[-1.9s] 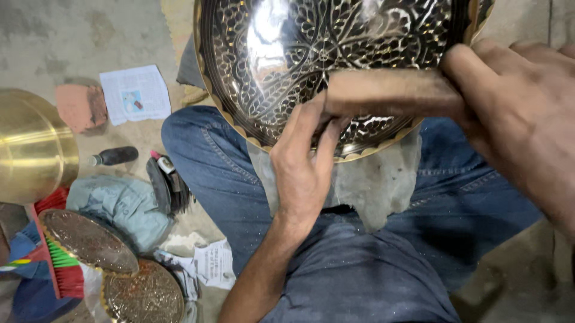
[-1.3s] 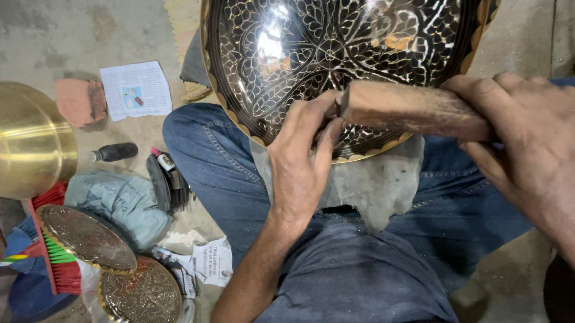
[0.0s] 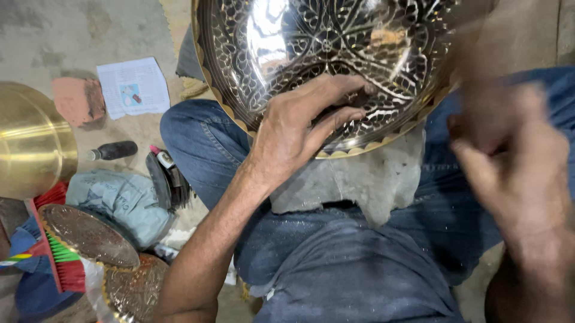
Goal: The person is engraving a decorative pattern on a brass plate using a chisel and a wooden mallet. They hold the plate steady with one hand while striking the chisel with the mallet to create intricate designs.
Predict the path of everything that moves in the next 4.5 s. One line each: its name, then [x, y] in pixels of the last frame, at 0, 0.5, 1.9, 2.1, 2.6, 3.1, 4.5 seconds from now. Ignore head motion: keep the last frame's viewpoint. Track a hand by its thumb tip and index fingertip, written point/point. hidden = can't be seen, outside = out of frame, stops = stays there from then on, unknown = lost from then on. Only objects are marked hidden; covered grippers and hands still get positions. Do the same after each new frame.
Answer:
wooden mallet: [485, 76] [470, 89] [439, 99] [429, 99] [430, 95] [411, 88] [424, 71]
small metal chisel: [363, 93] [363, 94] [366, 94] [363, 93] [341, 85] [335, 95] [333, 95]
large black engraved brass plate: [329, 43] [329, 43] [329, 43] [329, 43] [338, 24] [336, 36] [336, 36]
left hand: [356, 119]/[361, 83] [356, 119]/[361, 83] [357, 116]/[364, 81] [357, 116]/[363, 79] [349, 108]/[344, 74] [339, 111]/[328, 79] [343, 113]/[333, 82]
right hand: [460, 137]/[487, 106] [466, 143]/[487, 119] [452, 140]/[477, 113] [450, 142]/[476, 113] [450, 136]/[468, 104] [461, 117]/[473, 81] [470, 108]/[466, 70]

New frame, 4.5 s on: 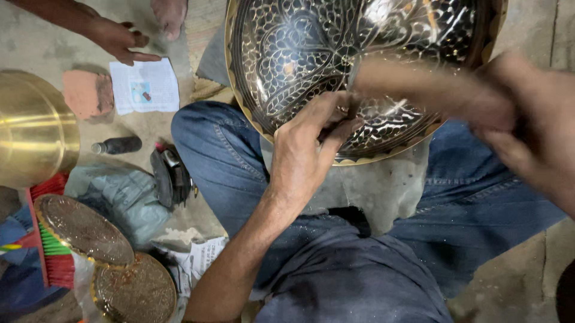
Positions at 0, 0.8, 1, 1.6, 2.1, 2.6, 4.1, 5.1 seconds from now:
wooden mallet: [431, 92] [447, 65] [442, 74] [430, 105] [433, 108] [455, 85] [466, 70] [427, 113]
right hand: [472, 129]/[470, 94] [473, 131]/[486, 91] [474, 134]/[482, 97] [481, 136]/[482, 98] [476, 134]/[479, 109] [473, 137]/[477, 95] [479, 136]/[490, 100] [484, 153]/[487, 121]

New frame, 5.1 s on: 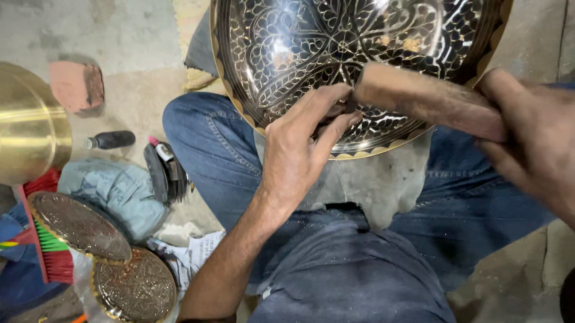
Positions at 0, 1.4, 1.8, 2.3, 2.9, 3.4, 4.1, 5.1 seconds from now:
wooden mallet: [429, 100] [452, 88] [436, 102] [446, 87] [463, 87] [490, 60] [445, 105] [475, 73]
right hand: [488, 142]/[493, 108] [475, 142]/[485, 108] [473, 136]/[481, 103] [488, 123]/[488, 95] [480, 138]/[488, 103] [473, 134]/[479, 101] [479, 136]/[483, 120] [477, 142]/[492, 106]

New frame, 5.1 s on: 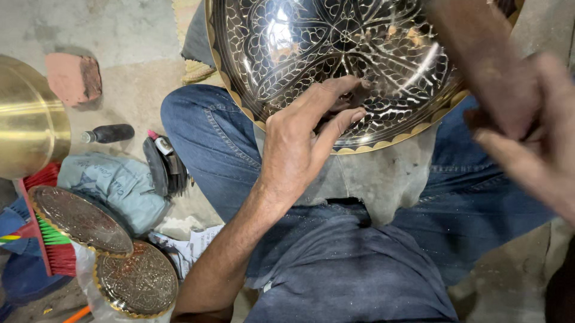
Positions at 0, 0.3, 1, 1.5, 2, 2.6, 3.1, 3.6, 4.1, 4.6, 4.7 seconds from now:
wooden mallet: [483, 63] [439, 104] [449, 107] [448, 99] [441, 109] [466, 56] [435, 73] [424, 100] [540, 29] [497, 61] [481, 81]
small metal chisel: [360, 91] [355, 97] [347, 97] [357, 96] [344, 92] [342, 91] [343, 91] [341, 95] [350, 84] [391, 88] [390, 87]
large black engraved brass plate: [352, 40] [352, 40] [352, 40] [352, 40] [352, 40] [352, 40] [352, 40] [352, 40] [349, 28] stops
left hand: [358, 117]/[354, 80] [359, 117]/[355, 80] [348, 111]/[341, 78] [354, 116]/[356, 85] [346, 114]/[340, 80] [343, 112]/[335, 82] [342, 112]/[334, 79] [342, 113]/[337, 82] [352, 106]/[346, 71] [387, 112]/[392, 77] [385, 110]/[393, 75]
right hand: [483, 136]/[500, 98] [480, 140]/[490, 111] [487, 148]/[498, 121] [462, 150]/[487, 121] [460, 154]/[475, 116] [468, 110]/[487, 63] [468, 137]/[485, 93] [476, 138]/[488, 94] [478, 76]/[527, 32] [472, 113]/[530, 75] [475, 127]/[520, 79]

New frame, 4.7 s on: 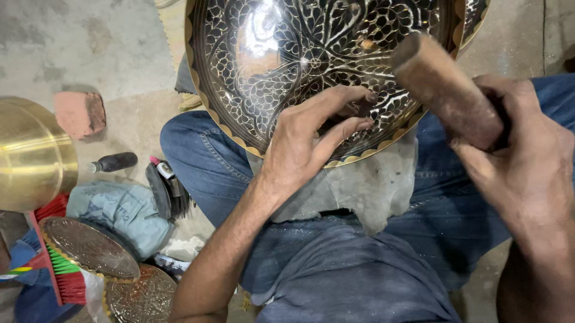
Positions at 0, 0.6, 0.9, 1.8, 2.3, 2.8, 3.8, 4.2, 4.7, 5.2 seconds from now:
wooden mallet: [449, 92] [541, 84] [438, 103] [468, 91] [422, 106] [441, 102] [419, 109] [416, 114] [439, 110] [456, 94]
left hand: [364, 124]/[367, 93] [363, 127]/[363, 93] [361, 125]/[362, 91] [361, 126]/[362, 90] [363, 125]/[363, 92] [365, 125]/[365, 91] [365, 128]/[367, 90] [366, 130]/[369, 95] [358, 125]/[357, 94] [356, 126]/[355, 91]
right hand: [451, 134]/[483, 87] [471, 101]/[498, 88] [469, 131]/[482, 107] [459, 138]/[478, 107] [449, 133]/[472, 104] [458, 141]/[482, 110] [449, 143]/[475, 120] [448, 145]/[472, 125] [452, 139]/[472, 107] [457, 120]/[478, 83]

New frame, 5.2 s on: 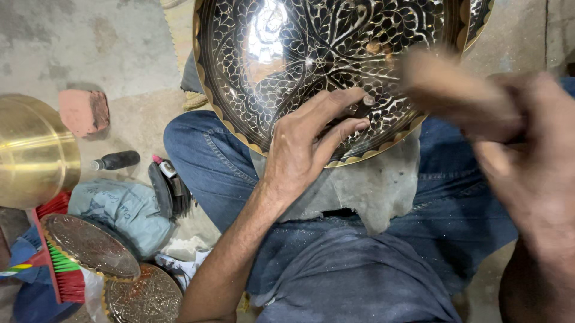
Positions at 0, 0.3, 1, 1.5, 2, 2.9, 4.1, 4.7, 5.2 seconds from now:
wooden mallet: [460, 97] [495, 74] [451, 100] [472, 99] [419, 113] [428, 104] [448, 96] [445, 99] [415, 116]
small metal chisel: [364, 105] [364, 105] [366, 103] [368, 103] [359, 110] [355, 103] [355, 107] [356, 109] [348, 112]
right hand: [461, 123]/[483, 86] [458, 131]/[482, 104] [452, 141]/[477, 111] [454, 136]/[473, 111] [443, 139]/[463, 112] [453, 133]/[471, 94] [457, 122]/[478, 85] [448, 144]/[473, 112] [441, 142]/[465, 110]

